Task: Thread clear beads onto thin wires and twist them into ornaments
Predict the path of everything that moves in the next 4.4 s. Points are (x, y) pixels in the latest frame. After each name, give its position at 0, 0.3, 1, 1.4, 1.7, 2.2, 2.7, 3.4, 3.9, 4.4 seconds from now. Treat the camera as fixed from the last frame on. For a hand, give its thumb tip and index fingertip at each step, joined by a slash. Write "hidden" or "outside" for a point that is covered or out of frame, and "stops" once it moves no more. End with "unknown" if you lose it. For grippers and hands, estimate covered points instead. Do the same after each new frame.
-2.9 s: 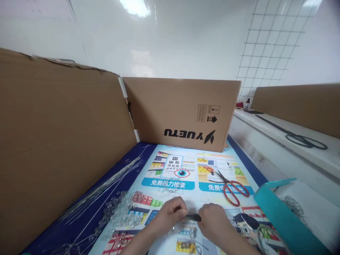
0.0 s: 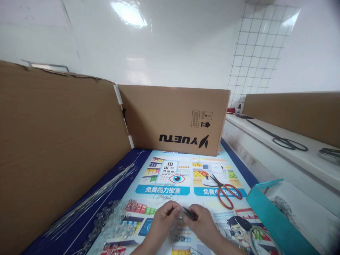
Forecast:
black pliers with yellow handles: (193, 216) (193, 219) (193, 218) (200, 209) (197, 214) (194, 218) stops
left hand: (181, 207)/(180, 214) (181, 207)/(180, 213) (180, 205)/(180, 213) (177, 199)/(176, 207) (177, 201)/(176, 208) (180, 206)/(179, 215) (180, 207)/(180, 216) (181, 209)/(180, 219) (182, 210)/(180, 220) (179, 206)/(179, 216)
right hand: (187, 216)/(190, 220) (186, 222)/(190, 226) (187, 221)/(189, 221) (192, 204)/(193, 211) (194, 213)/(196, 217) (195, 221)/(195, 219) (194, 221)/(195, 220) (196, 221)/(196, 221) (197, 222)/(196, 222) (194, 220)/(195, 221)

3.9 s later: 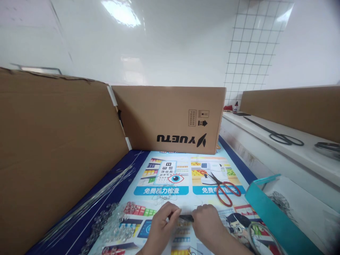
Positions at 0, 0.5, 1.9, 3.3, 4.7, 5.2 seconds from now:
black pliers with yellow handles: (192, 218) (192, 218) (192, 218) (199, 230) outside (198, 230)
clear bead and wire ornament: (180, 225) (178, 224) (180, 224) (172, 231) (172, 233) (177, 235)
left hand: (180, 210)/(179, 219) (177, 206)/(178, 216) (178, 209)/(179, 217) (174, 207)/(175, 213) (175, 207)/(179, 214) (179, 212)/(181, 217)
right hand: (197, 221)/(195, 221) (193, 219)/(194, 219) (197, 221)/(195, 223) (194, 246)/(195, 239) outside/(190, 250) (192, 242)/(190, 244)

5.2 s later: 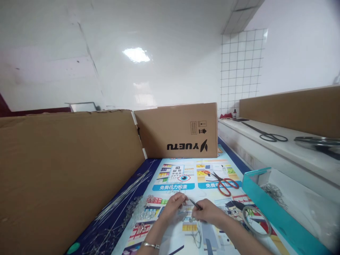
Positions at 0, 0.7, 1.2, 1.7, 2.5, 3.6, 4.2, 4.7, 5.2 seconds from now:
black pliers with yellow handles: (200, 208) (199, 205) (198, 205) (203, 197) (202, 197) (200, 205) (196, 212) (200, 206) (203, 200)
clear bead and wire ornament: (185, 211) (187, 216) (186, 217) (187, 218) (186, 215) (188, 214) (188, 220) stops
left hand: (185, 195)/(187, 201) (188, 200)/(191, 204) (189, 201)/(191, 206) (190, 200)/(191, 206) (187, 197)/(189, 203) (188, 198)/(190, 203) (191, 201)/(191, 208) (192, 203)/(193, 208) (195, 208)/(193, 209)
right hand: (195, 215)/(194, 217) (193, 208)/(193, 209) (192, 207)/(193, 209) (196, 201)/(196, 201) (197, 203)/(197, 203) (198, 207)/(199, 210) (197, 215)/(195, 213) (196, 208)/(199, 211) (199, 205)/(197, 206)

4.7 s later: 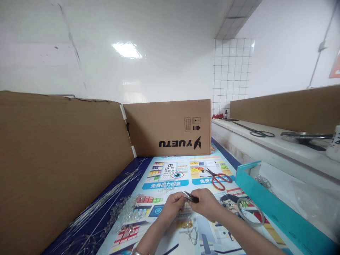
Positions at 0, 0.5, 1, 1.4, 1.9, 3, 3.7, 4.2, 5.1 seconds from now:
black pliers with yellow handles: (196, 200) (199, 194) (199, 195) (198, 195) (200, 193) (197, 204) (195, 208) (196, 205) (198, 203)
clear bead and wire ornament: (184, 214) (186, 215) (185, 214) (185, 214) (179, 202) (182, 210) (182, 214) stops
left hand: (188, 197)/(189, 203) (191, 202)/(190, 203) (191, 201)/(189, 202) (191, 201)/(189, 204) (179, 190)/(178, 194) (183, 192)/(183, 197) (182, 198)/(184, 201) (184, 197)/(183, 201) (181, 195)/(181, 199)
right hand: (192, 202)/(196, 205) (196, 199)/(193, 200) (194, 196)/(192, 197) (192, 197)/(191, 198) (192, 192)/(190, 192) (200, 205)/(199, 205) (196, 209)/(196, 208) (198, 205)/(198, 206) (199, 204)/(198, 205)

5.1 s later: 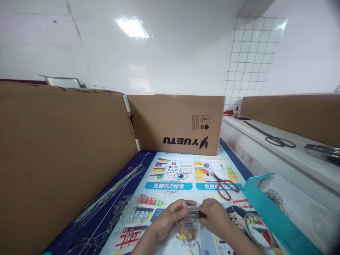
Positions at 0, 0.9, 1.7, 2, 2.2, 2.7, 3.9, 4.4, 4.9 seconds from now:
black pliers with yellow handles: (202, 215) (200, 223) (199, 221) (199, 221) (199, 220) (199, 221) (200, 220) (201, 220) (203, 217)
right hand: (203, 217)/(202, 217) (198, 225)/(198, 222) (201, 223)/(200, 221) (202, 223)/(201, 222) (203, 222)/(202, 222) (203, 222)/(202, 222) (205, 222)/(203, 223) (202, 222)/(204, 224) (200, 220)/(205, 224)

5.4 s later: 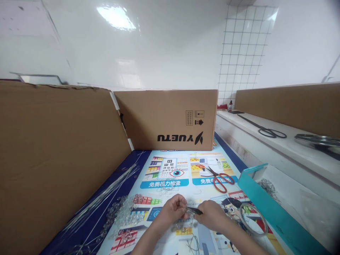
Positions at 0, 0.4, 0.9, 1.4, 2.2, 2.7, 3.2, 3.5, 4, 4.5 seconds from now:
black pliers with yellow handles: (200, 212) (200, 211) (200, 211) (200, 210) (201, 207) (198, 211) (198, 206) stops
left hand: (189, 210)/(186, 205) (189, 210)/(185, 205) (188, 210)/(185, 205) (186, 209)/(184, 204) (186, 200)/(183, 203) (184, 197)/(181, 202) (186, 199)/(184, 204) (186, 198)/(184, 206) (186, 198)/(185, 206) (187, 201)/(186, 206)
right hand: (197, 215)/(202, 220) (198, 214)/(202, 218) (197, 214)/(202, 218) (198, 212)/(201, 214) (198, 209)/(201, 212) (193, 217)/(194, 216) (192, 209)/(195, 213) (193, 209)/(196, 213) (193, 209)/(196, 209) (194, 207)/(197, 207)

